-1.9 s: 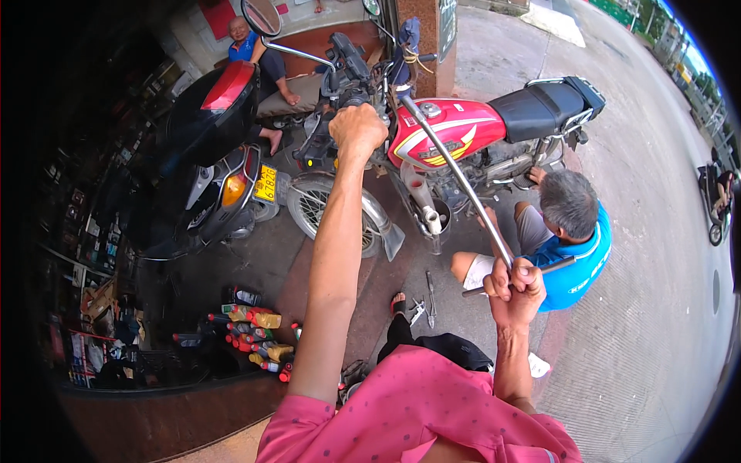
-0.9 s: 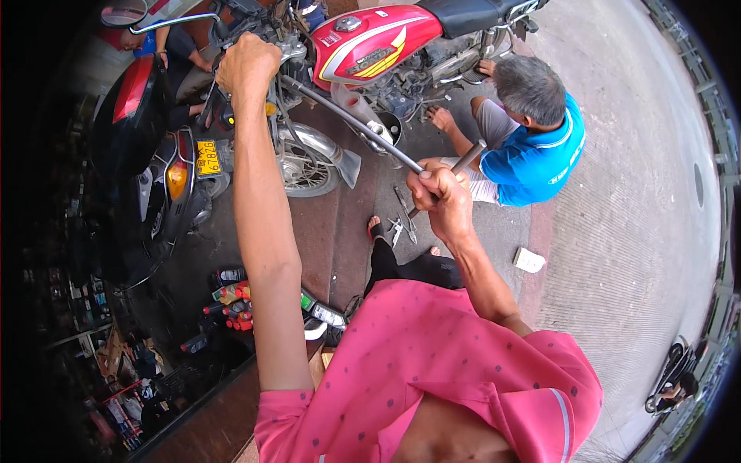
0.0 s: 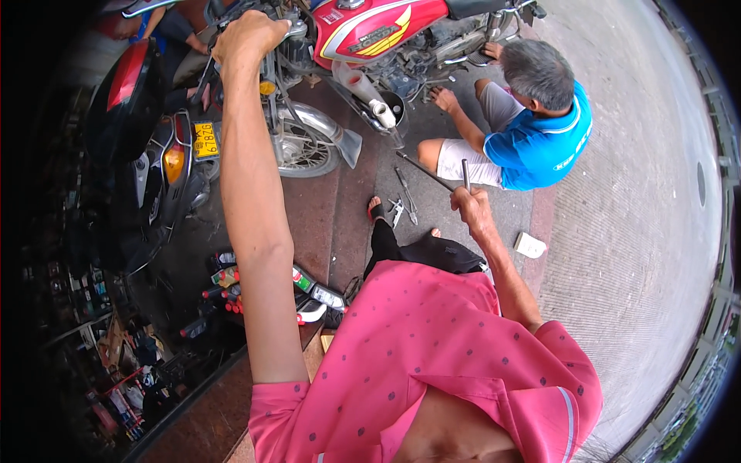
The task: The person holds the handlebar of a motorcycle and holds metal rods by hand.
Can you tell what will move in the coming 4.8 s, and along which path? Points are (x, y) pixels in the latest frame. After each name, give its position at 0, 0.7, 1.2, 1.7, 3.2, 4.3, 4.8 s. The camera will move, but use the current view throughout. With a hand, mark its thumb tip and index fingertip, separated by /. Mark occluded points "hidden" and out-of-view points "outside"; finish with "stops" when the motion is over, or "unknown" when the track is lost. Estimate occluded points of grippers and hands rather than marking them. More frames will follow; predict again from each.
metal T-handle socket wrench: (433, 175) (451, 186) (448, 189) (442, 190) stops
left hand: (284, 24)/(266, 27) (282, 21)/(263, 30) (283, 19)/(264, 35) (282, 20)/(264, 32) (274, 39)/(262, 41) (265, 40)/(256, 39) (267, 43)/(259, 45)
right hand: (459, 193)/(456, 208) (469, 203)/(464, 214) (463, 206)/(460, 219) (459, 206)/(457, 220) stops

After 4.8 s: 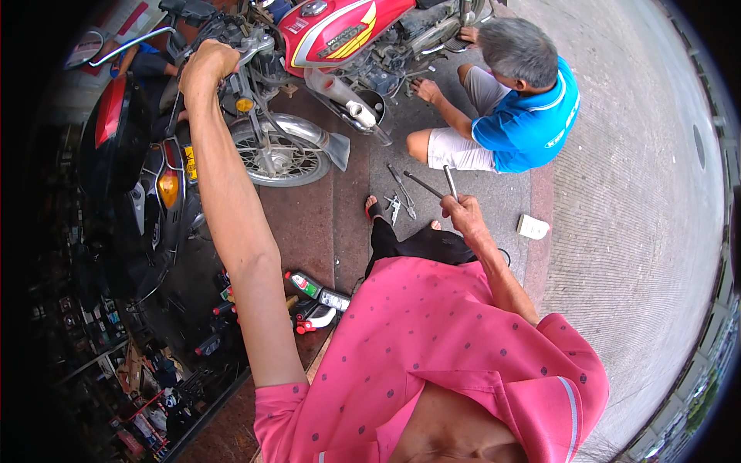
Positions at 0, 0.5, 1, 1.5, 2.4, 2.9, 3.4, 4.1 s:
left hand: (233, 63)/(227, 66) (236, 65)/(230, 62) (241, 50)/(228, 58) (245, 43)/(224, 53) (244, 56)/(236, 55) (230, 59)/(222, 62) (238, 58)/(229, 63) (236, 57)/(228, 60)

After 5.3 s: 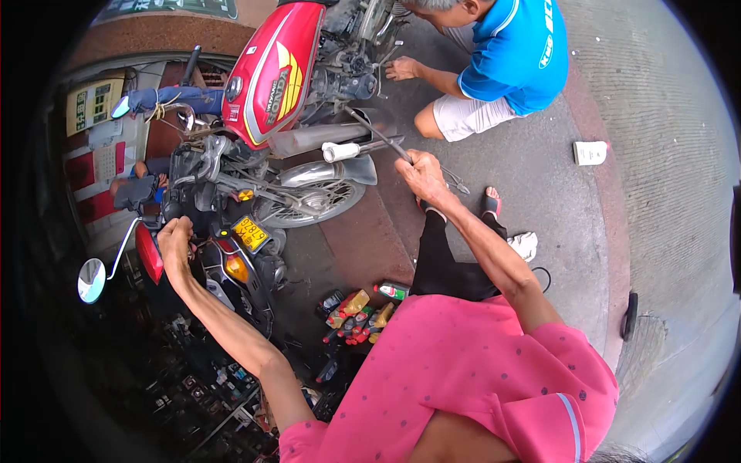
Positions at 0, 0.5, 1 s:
metal T-handle socket wrench: (380, 134) (391, 110) (368, 107)
left hand: (186, 220)/(188, 233) (176, 231)/(174, 251) (164, 236)/(162, 255)
right hand: (402, 164)/(408, 171) (404, 142)/(403, 147) (372, 132)/(373, 140)

